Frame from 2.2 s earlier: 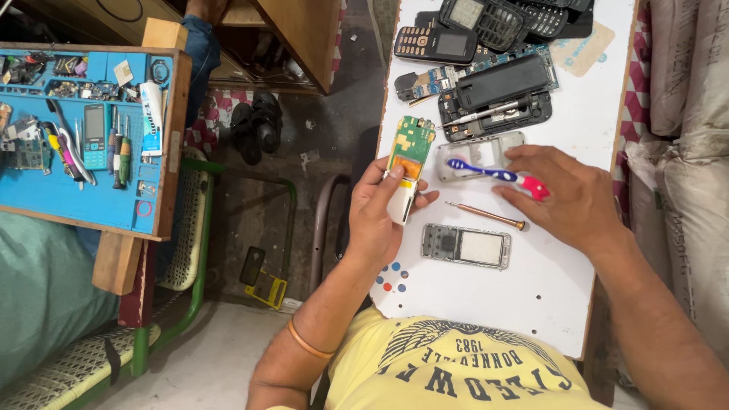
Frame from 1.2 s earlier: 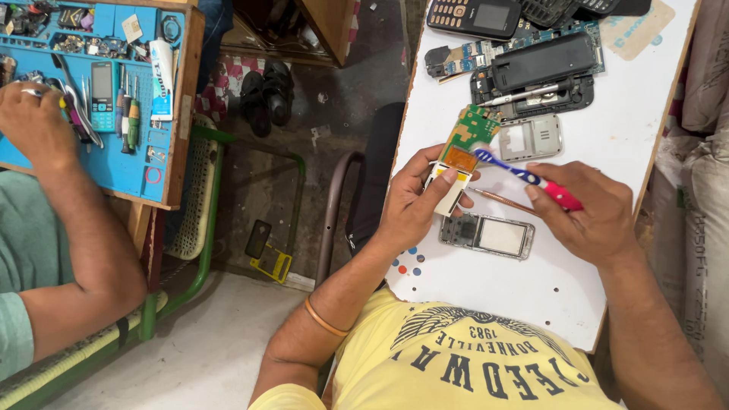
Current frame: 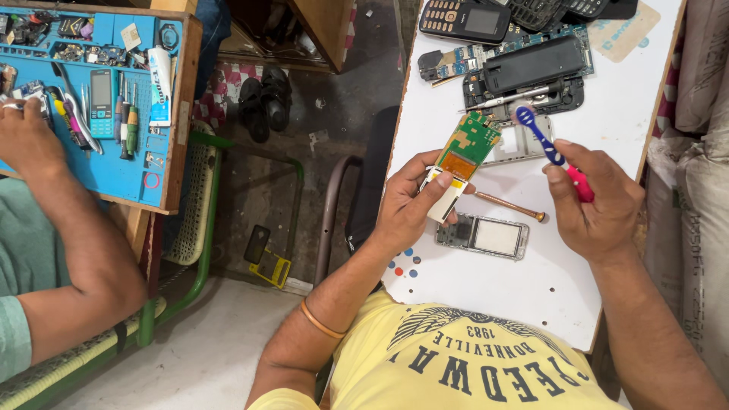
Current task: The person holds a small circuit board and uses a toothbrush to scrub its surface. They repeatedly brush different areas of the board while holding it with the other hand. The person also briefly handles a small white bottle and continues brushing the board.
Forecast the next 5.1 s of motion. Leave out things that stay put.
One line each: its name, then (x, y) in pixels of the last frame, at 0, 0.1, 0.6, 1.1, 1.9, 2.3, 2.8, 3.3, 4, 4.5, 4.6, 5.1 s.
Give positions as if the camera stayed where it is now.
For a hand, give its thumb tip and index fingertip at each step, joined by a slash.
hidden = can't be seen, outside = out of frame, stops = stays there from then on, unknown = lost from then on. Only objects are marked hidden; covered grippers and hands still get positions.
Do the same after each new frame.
green circuit board with attached white display: (459, 166) (460, 168) (460, 169) (457, 166) (454, 165) (445, 164) (459, 185) (463, 190) (481, 181) (477, 187) stops
blue and pink toothbrush: (554, 154) (546, 161) (536, 165) (546, 154) (545, 162) (560, 144) (553, 131) (500, 127) (517, 109) (512, 110) stops
left hand: (444, 176)/(456, 155) (446, 177)/(458, 156) (446, 180)/(458, 158) (441, 178)/(453, 156) (438, 177)/(450, 154) (424, 166)/(444, 153) (431, 172)/(457, 174) (438, 176)/(462, 185) (466, 204)/(483, 177) (463, 196)/(482, 186) stops
right hand: (549, 167)/(562, 149) (543, 171)/(551, 147) (540, 174)/(541, 157) (545, 164)/(553, 146) (540, 172)/(553, 150) (556, 165)/(547, 157) (524, 189)/(538, 149) (495, 203)/(489, 144) (520, 173)/(508, 127) (511, 169)/(503, 135) stops

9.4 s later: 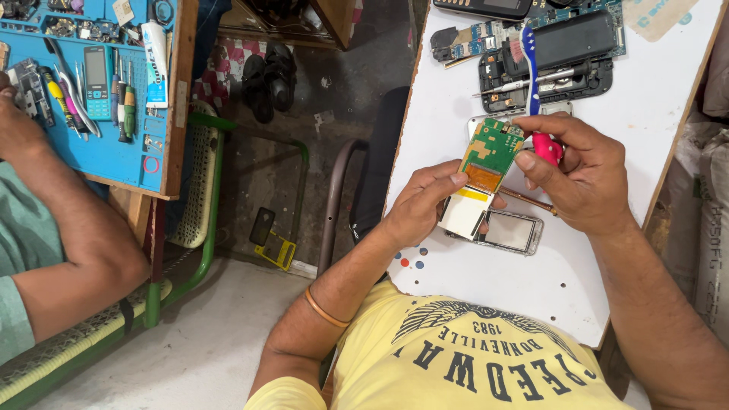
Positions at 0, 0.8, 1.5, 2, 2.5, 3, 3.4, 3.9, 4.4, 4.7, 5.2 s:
left hand: (460, 174)/(492, 165) (460, 174)/(493, 170) (460, 173)/(492, 177) (459, 174)/(490, 176) (461, 179)/(492, 177) (462, 180)/(491, 178) (462, 178)/(491, 179) (463, 176)/(490, 177) (463, 182)/(492, 181) (473, 183)/(498, 181) (471, 181)/(496, 180)
right hand: (522, 158)/(522, 124) (522, 163)/(519, 123) (521, 168)/(516, 128) (517, 166)/(515, 126) (517, 166)/(513, 128) (519, 165)/(512, 130) (518, 163)/(513, 125) (518, 163)/(515, 124) (531, 142)/(525, 131) (534, 146)/(532, 141) (542, 136)/(523, 140)

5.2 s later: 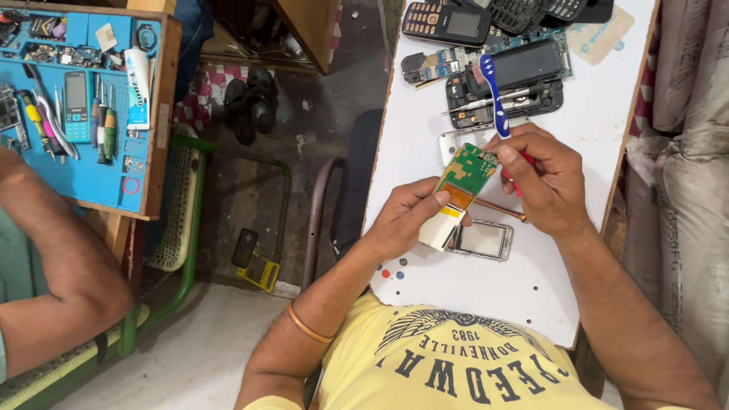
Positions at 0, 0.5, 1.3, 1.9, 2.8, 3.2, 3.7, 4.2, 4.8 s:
green circuit board with attached white display: (458, 196) (461, 195) (466, 193) (471, 191) (489, 168) (492, 169) (494, 171) (508, 172) (470, 184)
blue and pink toothbrush: (501, 121) (503, 119) (515, 116) (523, 123) (576, 115) (578, 114) (582, 116) (591, 101) (523, 114)
left hand: (446, 193)/(469, 191) (459, 208)/(473, 201) (457, 208)/(475, 195) (463, 219)/(468, 176) (457, 206)/(449, 189) (457, 207)/(450, 191) (459, 207)/(452, 182) (471, 215)/(471, 177) (465, 188)/(470, 184)
right hand: (507, 150)/(491, 154) (498, 154)/(494, 158) (508, 144)/(508, 159) (496, 175)/(514, 163) (522, 153)/(551, 157) (526, 154)/(551, 159) (531, 155)/(554, 157) (556, 145)/(561, 154) (504, 151)/(512, 158)

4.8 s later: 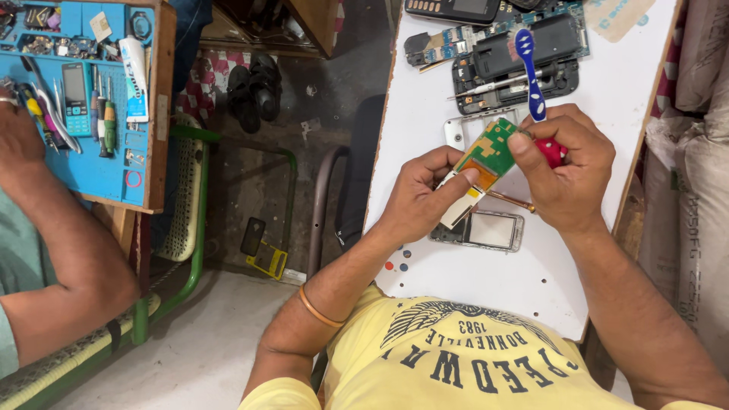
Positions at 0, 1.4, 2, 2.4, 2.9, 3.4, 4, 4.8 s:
green circuit board with attached white display: (478, 172) (460, 157) (460, 157) (460, 158) (459, 158) (458, 157) (452, 160) (467, 163)
blue and pink toothbrush: (535, 98) (527, 98) (495, 116) (492, 119) (490, 120) (489, 120) (496, 112) (509, 105)
left hand: (474, 176)/(479, 172) (453, 157)/(463, 145) (447, 158)/(458, 134) (447, 157)/(458, 135) (447, 156)/(458, 137) (445, 154)/(458, 135) (456, 163)/(456, 138) (460, 165)/(471, 153)
right hand: (515, 137)/(524, 144) (510, 136)/(515, 134) (480, 162)/(489, 139) (480, 165)/(484, 148) (480, 166)/(482, 146) (480, 164)/(480, 149) (490, 155)/(489, 144) (505, 142)/(505, 142)

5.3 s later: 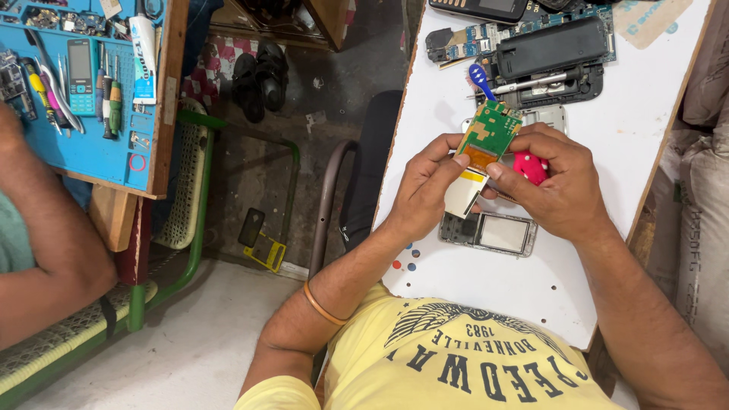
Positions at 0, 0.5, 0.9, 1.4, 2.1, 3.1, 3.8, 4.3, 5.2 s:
blue and pink toothbrush: (509, 121) (508, 122) (523, 112) (544, 113) (537, 188) (530, 181) (528, 185) (524, 177) (530, 191)
left hand: (463, 156)/(482, 144) (468, 156)/(483, 145) (459, 149)/(476, 140) (457, 150)/(474, 139) (472, 159)/(489, 143) stops
right hand: (493, 172)/(496, 156) (491, 170)/(501, 160) (507, 154)/(516, 152) (536, 138)/(558, 115) (540, 202)/(541, 178) (537, 194)/(534, 174) (535, 197)/(535, 193) (534, 196)/(522, 174) (534, 201)/(533, 181)

